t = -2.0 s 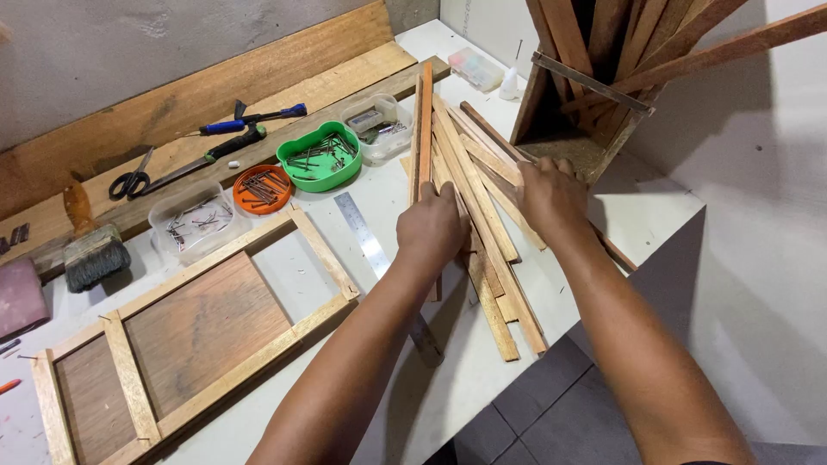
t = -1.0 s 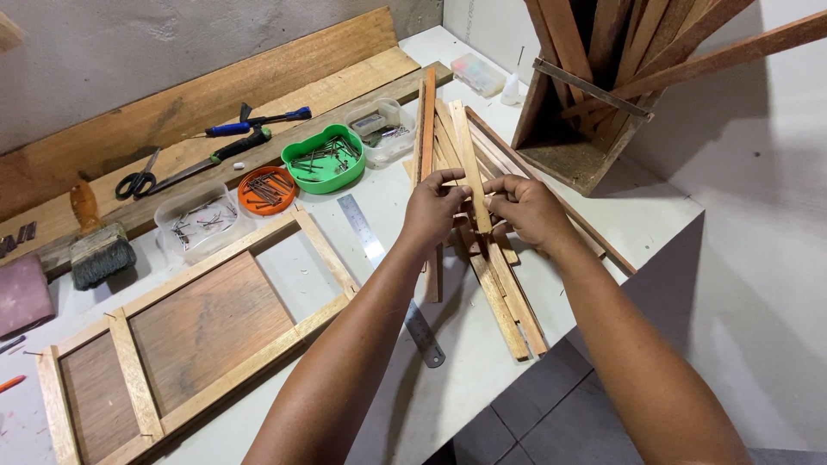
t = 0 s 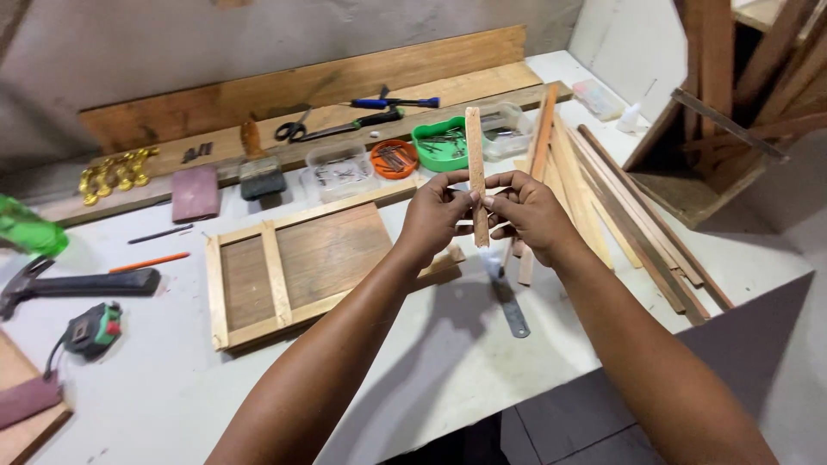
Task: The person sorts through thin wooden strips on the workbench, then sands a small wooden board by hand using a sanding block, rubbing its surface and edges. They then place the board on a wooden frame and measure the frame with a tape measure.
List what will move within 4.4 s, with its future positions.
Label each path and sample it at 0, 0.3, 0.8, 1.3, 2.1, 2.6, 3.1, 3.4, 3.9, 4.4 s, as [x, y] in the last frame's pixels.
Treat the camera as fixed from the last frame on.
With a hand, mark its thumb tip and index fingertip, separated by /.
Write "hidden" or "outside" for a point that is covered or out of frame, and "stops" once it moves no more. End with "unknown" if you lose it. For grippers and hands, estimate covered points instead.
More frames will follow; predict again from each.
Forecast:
short pale wooden strip: [477, 177] [369, 202] [151, 284] outside outside outside outside outside outside outside
left hand: [476, 193]/[475, 179] [362, 224]/[354, 197] [114, 321]/[90, 287] outside outside outside outside outside outside [246, 247]/[242, 228]
right hand: [489, 198]/[486, 188] [375, 229]/[374, 216] [129, 318]/[132, 303] outside outside outside outside outside outside [250, 262]/[249, 237]

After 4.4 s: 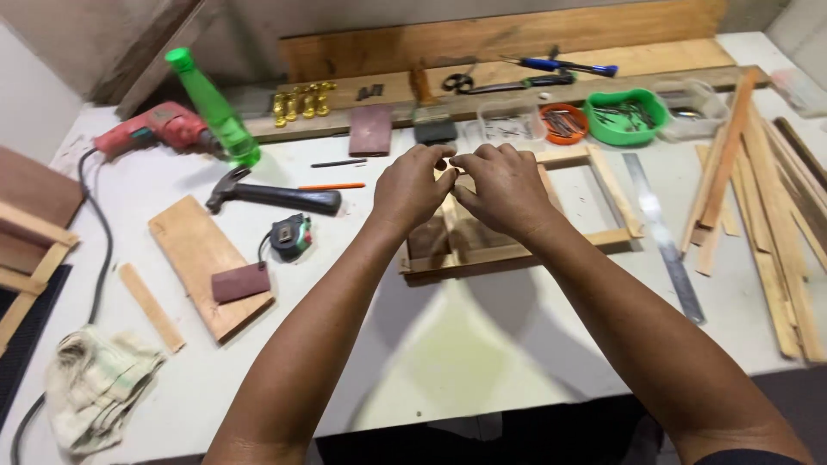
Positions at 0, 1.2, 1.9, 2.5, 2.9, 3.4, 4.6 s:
short tan wooden strip: hidden hidden hidden outside outside [817, 154] [801, 151]
long reddish-brown wooden strip: [728, 149] [728, 149] [749, 138] [783, 135] stops
long mottled wooden strip: hidden [826, 223] outside outside stops
left hand: [456, 172]/[452, 154] [780, 229]/[769, 216] [747, 196]/[751, 168] outside [815, 177]/[814, 172] [793, 184]/[791, 181] [761, 192]/[759, 180]
right hand: [456, 188]/[457, 164] [819, 243]/outside [815, 221]/outside outside [824, 201]/outside [814, 202]/[817, 181] [796, 185]/[796, 175]

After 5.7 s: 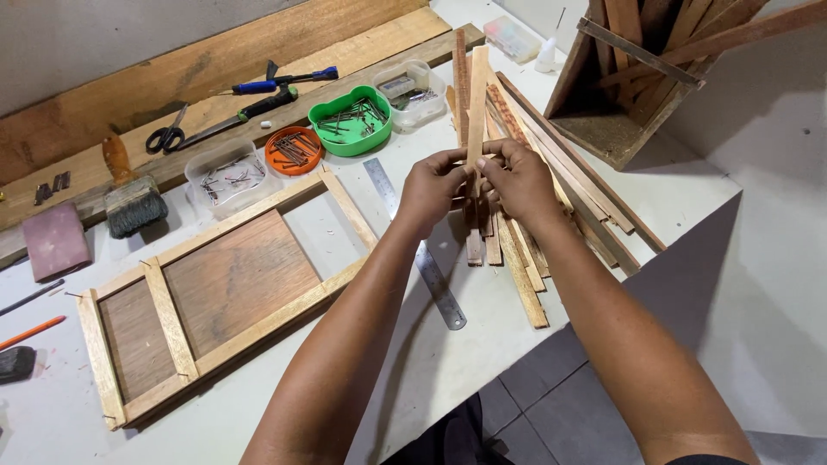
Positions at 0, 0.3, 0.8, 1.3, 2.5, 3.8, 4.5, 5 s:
short tan wooden strip: [477, 120] [477, 119] [433, 128] [238, 193] outside outside outside outside
left hand: [470, 166]/[474, 154] [470, 166]/[470, 155] [432, 175]/[423, 166] [259, 234]/[252, 212] outside outside outside outside
right hand: [478, 162]/[479, 155] [477, 158]/[479, 148] [444, 158]/[437, 161] [262, 220]/[255, 199] outside outside outside outside

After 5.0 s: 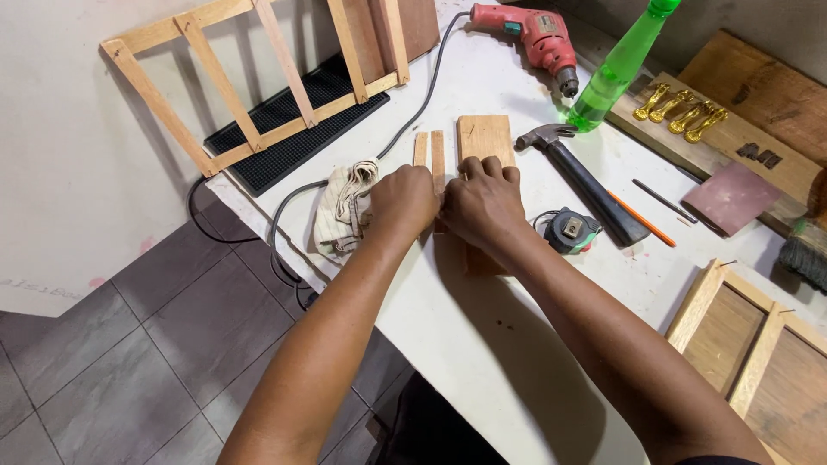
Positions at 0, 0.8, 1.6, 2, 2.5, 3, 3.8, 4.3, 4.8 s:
short tan wooden strip: [438, 178] [458, 163] [468, 186] stops
maroon sanding block: [503, 252] [503, 252] [503, 252] [503, 252] hidden hidden hidden [498, 237] [490, 218]
left hand: [431, 199]/[421, 197] [458, 181]/[451, 175] [467, 206]/[459, 197] [471, 208]/[457, 193] [470, 207]/[460, 190] [473, 207]/[468, 183] [475, 211]/[469, 187] [477, 210]/[470, 183] [468, 228]/[464, 192]
right hand: [442, 212]/[454, 197] [467, 204]/[470, 169] [473, 225]/[479, 205] [472, 230]/[481, 214] [476, 233]/[484, 216] [476, 230]/[485, 214] [478, 230]/[486, 214] [500, 253]/[497, 219] [481, 196]/[482, 170]

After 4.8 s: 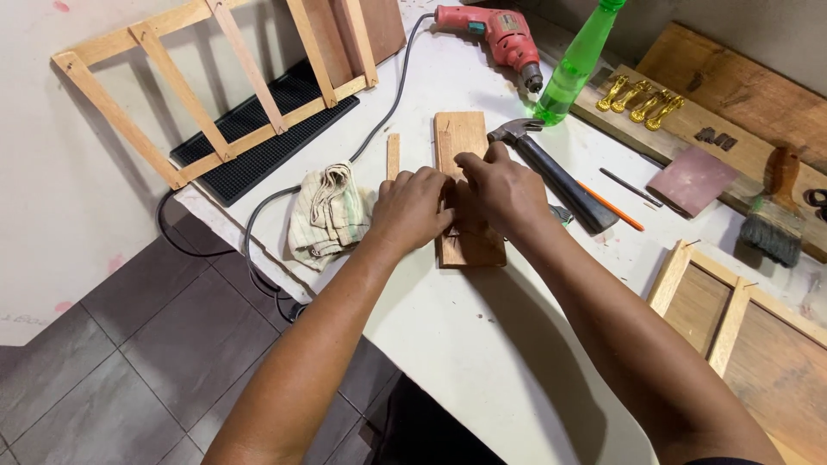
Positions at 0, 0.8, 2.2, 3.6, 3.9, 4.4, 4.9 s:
maroon sanding block: [470, 207] [453, 171] [456, 193] [441, 141] [450, 183] [440, 137] [446, 184]
left hand: [449, 217]/[444, 183] [447, 212]/[428, 156] [446, 209]/[422, 153] stops
right hand: [460, 185]/[460, 159] [459, 183]/[443, 155] [475, 210]/[450, 189] [454, 150]/[435, 131] [468, 195]/[443, 176] [456, 151]/[438, 124] [459, 197]/[439, 178]

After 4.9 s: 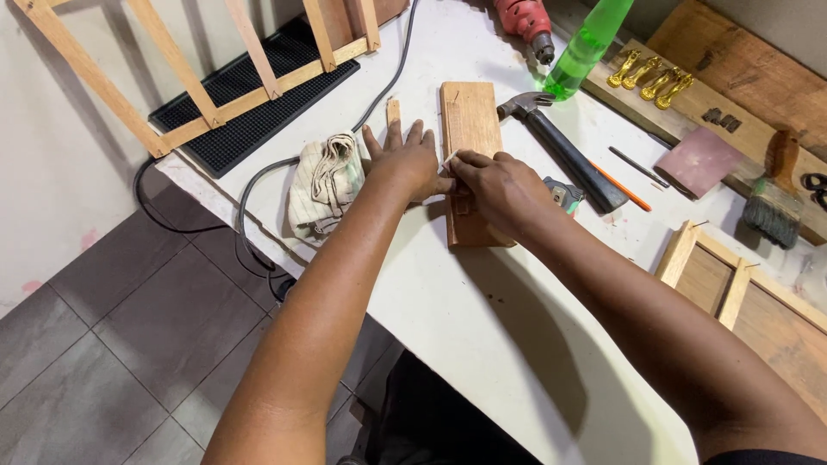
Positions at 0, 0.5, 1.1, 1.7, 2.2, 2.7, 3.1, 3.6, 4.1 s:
maroon sanding block: [460, 169] [447, 120] [454, 126] [457, 163] [453, 114] [458, 146] [457, 137] [459, 138] [468, 184]
left hand: [453, 190]/[429, 131] [462, 186]/[429, 123] [452, 189]/[426, 128] [447, 186]/[425, 129] [458, 188]/[424, 126] [445, 188]/[426, 129] [451, 188]/[426, 128] [454, 190]/[451, 108] [450, 148]/[457, 124]
right hand: [470, 184]/[449, 163] [461, 135]/[440, 110] [467, 158]/[456, 121] [467, 177]/[464, 167] [463, 128]/[458, 116] [467, 169]/[458, 143] [467, 149]/[458, 133] [469, 149]/[459, 136] [487, 195]/[454, 177]

